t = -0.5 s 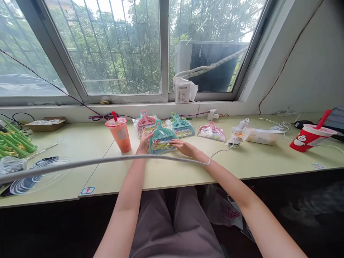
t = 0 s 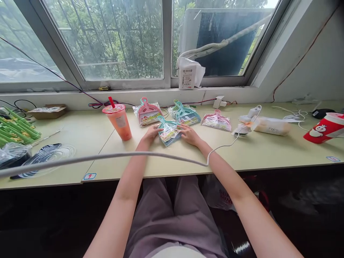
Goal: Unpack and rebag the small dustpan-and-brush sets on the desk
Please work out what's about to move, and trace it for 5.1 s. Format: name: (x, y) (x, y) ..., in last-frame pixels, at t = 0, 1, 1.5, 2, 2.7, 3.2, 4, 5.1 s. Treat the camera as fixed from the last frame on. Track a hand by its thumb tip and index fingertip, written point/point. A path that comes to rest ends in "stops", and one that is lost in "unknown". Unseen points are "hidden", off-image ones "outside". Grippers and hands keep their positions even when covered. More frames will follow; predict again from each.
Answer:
teal dustpan: (168, 130) (171, 118) (160, 115) (168, 117) (173, 120) (172, 125) (183, 117) (170, 121)
small teal brush: (168, 130) (171, 121) (161, 117) (169, 120) (174, 122) (173, 127) (183, 119) (171, 123)
yellow printed label card: (170, 135) (180, 136) (180, 140) (219, 143) stops
clear plastic bag: (169, 132) (170, 115) (158, 108) (167, 107) (172, 110) (159, 108) (143, 113) (149, 130)
left hand: (165, 128)/(163, 124) (164, 122)/(163, 114) (151, 119)/(152, 114) (157, 120)/(161, 116) (160, 121)/(165, 117) (146, 118)/(152, 114) (140, 119)/(145, 119) (159, 116)/(163, 115)
right hand: (182, 134)/(175, 130) (182, 129)/(185, 128) (180, 137)/(178, 136) (190, 123)/(187, 124) (185, 123)/(188, 124) (185, 125)/(186, 125) (197, 124)/(197, 122) (190, 115)/(188, 112)

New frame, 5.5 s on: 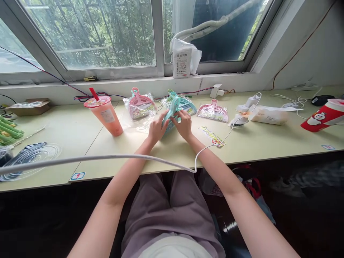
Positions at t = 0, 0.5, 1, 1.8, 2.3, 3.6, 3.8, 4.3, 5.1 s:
teal dustpan: (170, 117) (167, 124) (165, 130) (166, 133) (160, 119) (174, 135) (173, 135) (173, 134) (173, 126)
small teal brush: (174, 114) (182, 118) (194, 130) (193, 131) (188, 126) (173, 133) (173, 134) (172, 133) (173, 126)
yellow printed label card: (213, 136) (213, 136) (213, 136) (213, 136) (213, 136) (213, 136) (213, 136) (213, 136) (228, 137)
right hand: (171, 116)/(173, 117) (180, 106)/(180, 112) (192, 123)/(192, 124) (193, 122)/(190, 121) (188, 114)/(188, 113) unknown

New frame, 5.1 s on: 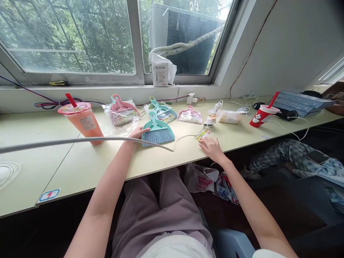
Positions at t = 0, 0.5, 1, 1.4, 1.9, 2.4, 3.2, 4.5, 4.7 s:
teal dustpan: (157, 130) (156, 131) (152, 126) (147, 123) (147, 124) (149, 124) (144, 120) (148, 119) (149, 119)
small teal brush: (157, 130) (156, 131) (152, 127) (147, 123) (147, 124) (149, 124) (145, 121) (148, 119) (150, 119)
yellow printed label card: (203, 134) (186, 152) (170, 120) (150, 125) (153, 128) (153, 132) (149, 127) (153, 125) (154, 125)
left hand: (153, 129)/(150, 130) (152, 128)/(150, 129) (146, 123)/(145, 121) (139, 119)/(140, 120) (140, 119)/(142, 121) (147, 128)/(144, 121) (143, 127)/(138, 119) (147, 126)/(141, 117) (147, 123)/(143, 117)
right hand: (199, 145)/(197, 142) (189, 161)/(185, 164) (175, 112)/(173, 119) (158, 126)/(160, 123) (161, 128)/(165, 130) (160, 129)/(161, 128) (159, 122)/(161, 123) (155, 125)/(156, 122) (155, 125)/(157, 122)

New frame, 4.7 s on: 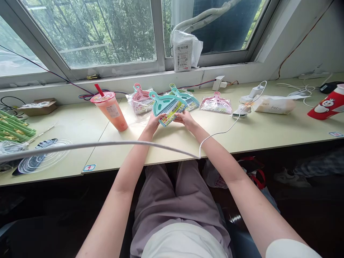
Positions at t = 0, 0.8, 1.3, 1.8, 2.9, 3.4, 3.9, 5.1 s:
teal dustpan: (168, 107) (172, 112) (168, 119) (173, 114) (171, 115) (170, 112) (167, 110) (172, 101)
small teal brush: (168, 108) (172, 112) (168, 119) (174, 114) (171, 115) (171, 112) (167, 110) (172, 103)
yellow printed label card: (173, 113) (178, 113) (175, 119) (180, 114) (178, 116) (176, 114) (172, 113) (177, 109)
clear plastic bag: (138, 123) (137, 122) (137, 122) (137, 124) (139, 118) (155, 99) (160, 93) (170, 93)
left hand: (166, 112)/(161, 105) (148, 117)/(152, 119) (153, 115)/(151, 115) (157, 118)/(150, 117) (146, 117)/(150, 108) (159, 108)/(157, 97) (156, 106)/(156, 103) (167, 112)/(164, 102)
right hand: (174, 114)/(176, 111) (180, 114)/(181, 110) (178, 119)/(177, 116) (183, 115)/(183, 111) (181, 115)/(180, 112) (177, 116)/(177, 110) (174, 115)/(175, 110) (178, 110)/(180, 106)

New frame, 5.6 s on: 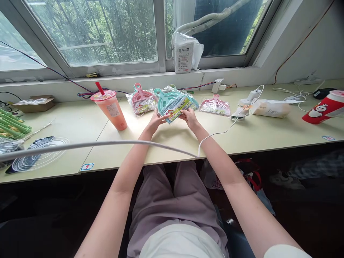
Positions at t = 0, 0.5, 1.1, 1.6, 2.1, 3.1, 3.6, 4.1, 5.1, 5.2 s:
teal dustpan: (172, 103) (173, 102) (173, 102) (177, 102) (174, 103) (174, 104) (161, 104) (164, 111) (169, 110) (169, 110)
small teal brush: (173, 105) (173, 103) (173, 104) (178, 103) (175, 104) (175, 106) (162, 105) (165, 111) (169, 111) (169, 110)
yellow printed label card: (176, 110) (177, 110) (177, 112) (181, 111) (179, 112) (179, 113) (167, 108) (168, 116) (173, 115) (172, 115)
clear plastic bag: (172, 98) (174, 96) (175, 96) (180, 100) (177, 104) (177, 109) (170, 108) (168, 113) (172, 113) (171, 113)
left hand: (170, 115)/(166, 105) (172, 121)/(169, 108) (171, 120)/(167, 107) (181, 124)/(180, 114) (174, 115)/(172, 111) (174, 117)/(172, 114) (158, 113)/(157, 111) (157, 118)/(160, 115) (163, 120)/(164, 120) (163, 121)/(164, 121)
right hand: (179, 110)/(182, 108) (179, 112)/(181, 109) (178, 111)/(180, 109) (181, 108)/(185, 107) (180, 108)/(183, 108) (180, 108)/(182, 108) (189, 108)/(189, 101) (182, 110)/(183, 109) (185, 106)/(183, 107) (184, 106)/(183, 107)

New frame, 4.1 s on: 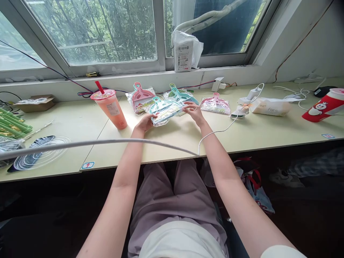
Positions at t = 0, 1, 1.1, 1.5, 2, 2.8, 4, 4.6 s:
teal dustpan: (164, 110) (169, 109) (169, 108) (169, 107) (172, 108) (170, 102) (170, 104) (170, 105)
small teal brush: (164, 110) (169, 109) (169, 109) (170, 108) (172, 108) (170, 103) (170, 105) (170, 106)
left hand: (157, 116)/(160, 114) (163, 119)/(164, 119) (163, 119)/(164, 120) (164, 120)/(165, 119) (164, 112)/(169, 114) (164, 109)/(161, 108) stops
right hand: (182, 109)/(183, 108) (184, 104)/(183, 105) (184, 105)/(182, 105) (182, 106)/(183, 99) (184, 108)/(184, 108) (181, 106)/(183, 106) (177, 111)/(180, 107) (177, 113)/(179, 110)

